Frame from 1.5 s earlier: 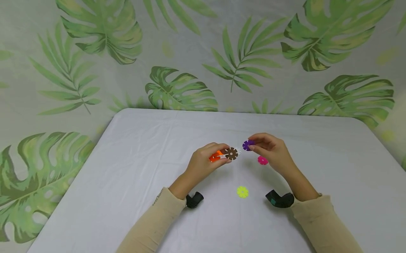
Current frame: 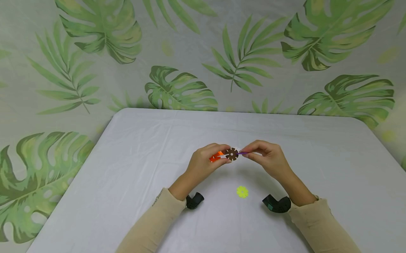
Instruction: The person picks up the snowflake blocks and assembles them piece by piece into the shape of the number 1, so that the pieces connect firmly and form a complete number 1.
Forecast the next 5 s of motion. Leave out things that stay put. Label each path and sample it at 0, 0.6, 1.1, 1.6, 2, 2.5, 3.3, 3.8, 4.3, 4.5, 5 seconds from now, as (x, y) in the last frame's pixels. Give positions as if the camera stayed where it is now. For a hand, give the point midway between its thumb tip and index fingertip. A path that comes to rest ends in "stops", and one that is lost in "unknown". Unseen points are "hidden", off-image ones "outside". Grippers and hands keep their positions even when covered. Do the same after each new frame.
purple snowflake block: (242, 153) (241, 153) (240, 153) (239, 155) (237, 157) (234, 158) (231, 154) stops
right hand: (247, 155) (245, 155) (245, 154) (243, 154) (241, 155) (239, 157) (244, 150) (251, 162) (250, 177) (248, 181) (245, 187)

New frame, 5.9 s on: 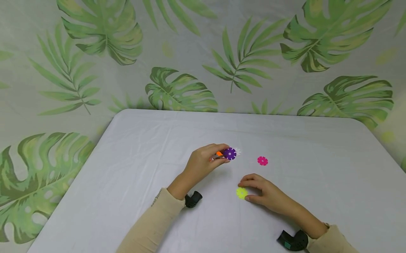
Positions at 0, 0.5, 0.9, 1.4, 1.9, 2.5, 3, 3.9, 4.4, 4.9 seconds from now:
neon yellow snowflake block: (242, 193) (243, 193) (244, 187) (249, 167) (245, 152) (240, 149) (240, 151) stops
right hand: (244, 191) (245, 191) (246, 184) (251, 166) (249, 152) (244, 149) (243, 152) stops

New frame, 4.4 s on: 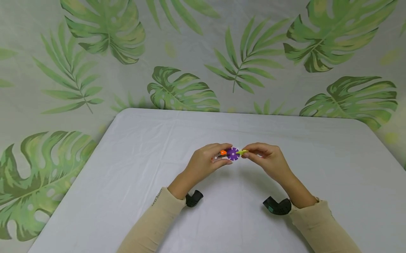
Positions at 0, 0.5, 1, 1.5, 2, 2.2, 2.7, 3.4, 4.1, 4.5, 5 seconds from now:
purple snowflake block: (233, 154) (231, 154) (229, 156) (227, 158) stops
neon yellow snowflake block: (242, 153) (241, 152) (239, 154) (236, 157) stops
right hand: (246, 154) (245, 153) (243, 153) (241, 155) (240, 157) (239, 157) (249, 147) (262, 147) (266, 156) (266, 159) (266, 159)

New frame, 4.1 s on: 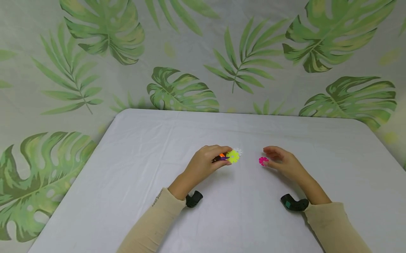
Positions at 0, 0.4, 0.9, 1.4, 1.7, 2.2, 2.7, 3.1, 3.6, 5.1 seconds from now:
pink snowflake block: (263, 161) (264, 161) (265, 161) (265, 157) (265, 155) (264, 149) (258, 143) (253, 143) (248, 149) (241, 155)
right hand: (265, 156) (265, 159) (266, 160) (267, 157) (267, 154) (266, 149) (260, 143) (255, 143) (251, 150) (245, 157)

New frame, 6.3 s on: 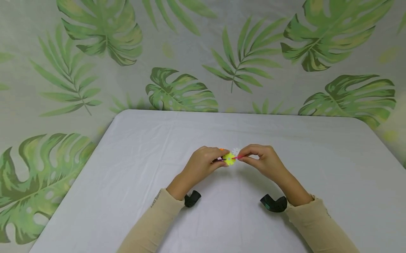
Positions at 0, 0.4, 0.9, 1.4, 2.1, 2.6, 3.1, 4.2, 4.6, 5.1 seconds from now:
multicolored snowflake block chain: (215, 160) (214, 159) (215, 160) (213, 161) (213, 161) (211, 160) (208, 157) (206, 155) stops
purple snowflake block: (221, 160) (220, 159) (220, 159) (217, 159) (216, 160) (214, 158) (211, 156) (207, 154) stops
neon yellow snowflake block: (230, 159) (229, 158) (230, 158) (227, 157) (223, 159) (222, 156) (218, 154) (216, 152) stops
pink snowflake block: (238, 157) (238, 156) (239, 156) (236, 156) (233, 157) (231, 156) (227, 153) (224, 150) stops
left hand: (231, 160) (231, 158) (232, 158) (233, 158) (233, 158) (231, 156) (228, 153) (224, 150) stops
right hand: (242, 159) (241, 157) (243, 156) (240, 156) (237, 156) (240, 149) (246, 139) (242, 149) stops

